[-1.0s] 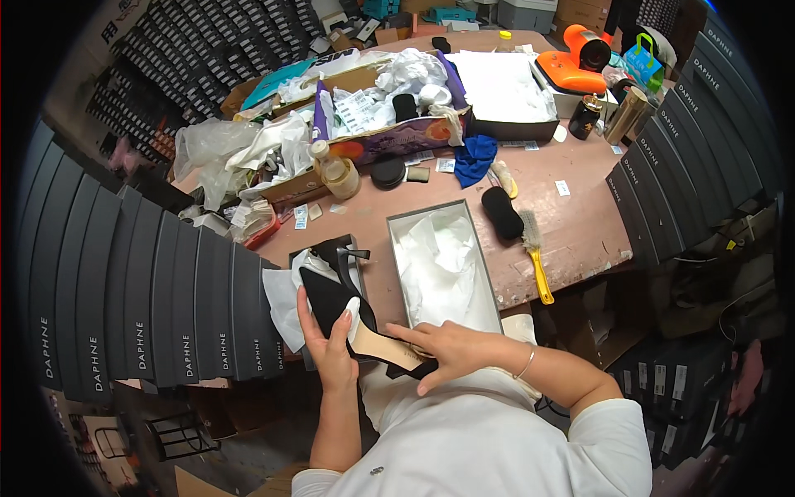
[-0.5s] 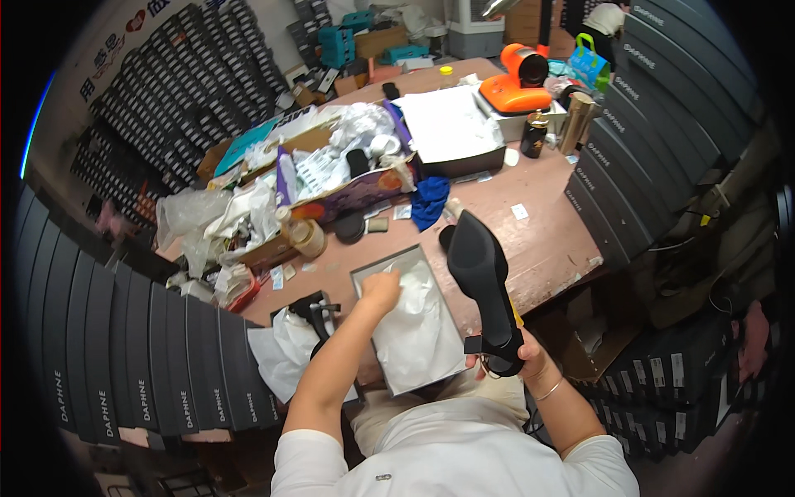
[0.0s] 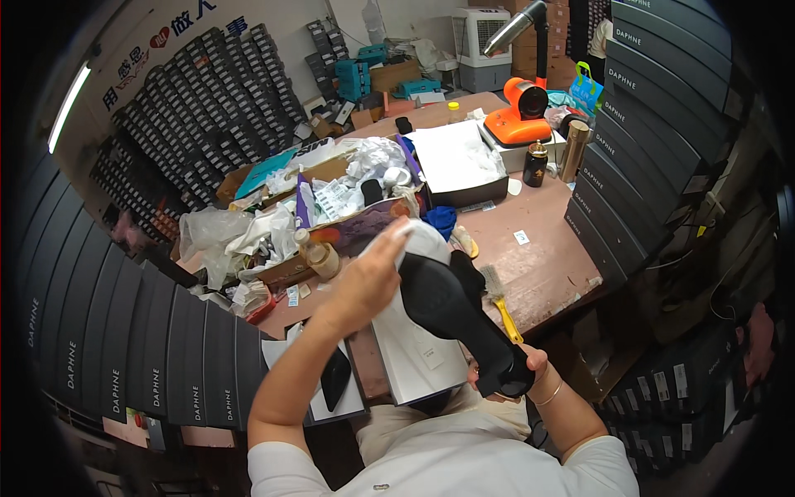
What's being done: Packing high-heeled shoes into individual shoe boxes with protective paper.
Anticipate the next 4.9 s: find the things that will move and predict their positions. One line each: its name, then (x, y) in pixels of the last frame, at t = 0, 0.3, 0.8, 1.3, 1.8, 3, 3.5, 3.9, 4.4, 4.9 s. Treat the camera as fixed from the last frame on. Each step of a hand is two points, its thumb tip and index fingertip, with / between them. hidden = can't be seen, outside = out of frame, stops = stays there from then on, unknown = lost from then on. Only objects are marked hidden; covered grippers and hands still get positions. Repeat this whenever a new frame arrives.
black high-heeled shoe: (462, 323) (443, 338) (399, 336) (398, 331) (345, 337) hidden hidden hidden hidden hidden
black high-heeled shoe: (335, 374) (335, 374) (335, 374) (335, 374) (335, 374) (335, 374) (335, 374) (288, 345) (317, 395) (357, 341)
white translucent shoe bag: (420, 255) (403, 291) (390, 323) (394, 325) (339, 337) (477, 380) (387, 335) (364, 347) stops
white translucent shoe bag: (286, 350) (286, 350) (286, 350) (286, 350) (286, 350) (286, 350) (286, 350) (286, 350) (286, 350) (309, 359)
left hand: (384, 271)/(406, 236) (374, 322)/(387, 297) (435, 401)/(444, 390) (445, 418)/(462, 401) (354, 366)/(366, 353) (425, 336)/(436, 328) (426, 347)/(431, 335) (341, 367)/(328, 353) (368, 416)/(377, 406) (315, 340)/(307, 340)
right hand: (534, 360)/(466, 353) (474, 350)/(441, 336) (408, 353)/(404, 322) (388, 354)/(384, 320) (362, 379)/(348, 341) (508, 391)/(491, 383) (422, 382)/(423, 360) (392, 364)/(383, 336) (406, 374)/(402, 368) (446, 388)/(423, 350)

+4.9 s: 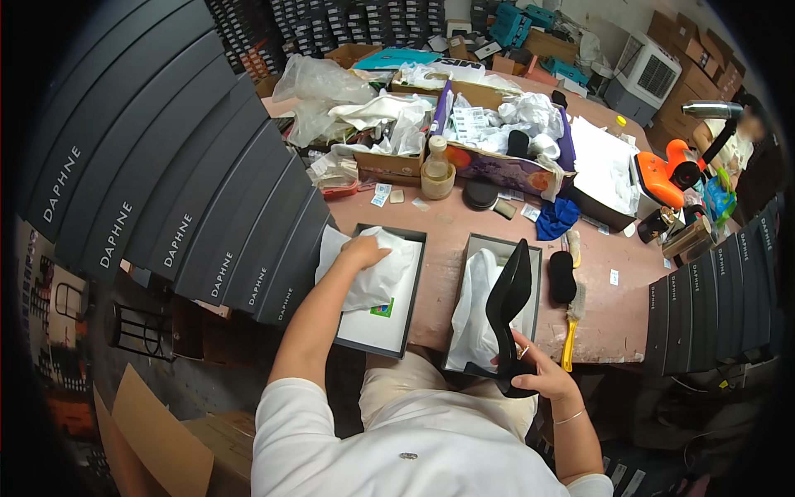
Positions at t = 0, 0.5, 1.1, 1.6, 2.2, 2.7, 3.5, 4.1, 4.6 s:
black high-heeled shoe: (508, 313) (580, 365) (583, 375) (522, 354) (689, 355) (643, 344) (552, 332) (660, 317) hidden
white translucent shoe bag: (366, 268) (427, 205) (453, 260) (488, 274) (517, 287) (518, 306) (456, 297) (534, 294) (497, 300)
left hand: (383, 252)/(373, 246) (472, 267)/(456, 267) (437, 302)/(464, 287) (452, 278)/(457, 262) (482, 360)/(509, 354) (496, 386)/(514, 384) (428, 346)/(433, 325) (501, 281)/(496, 254) (405, 317)/(395, 311)
right hand: (515, 384)/(506, 332) (561, 394)/(507, 351) (522, 347)/(488, 316) (547, 362)/(502, 347) (511, 345)/(502, 313) (508, 330)/(514, 298) (438, 346)/(443, 319) (518, 358)/(555, 309) (498, 317)/(518, 281)

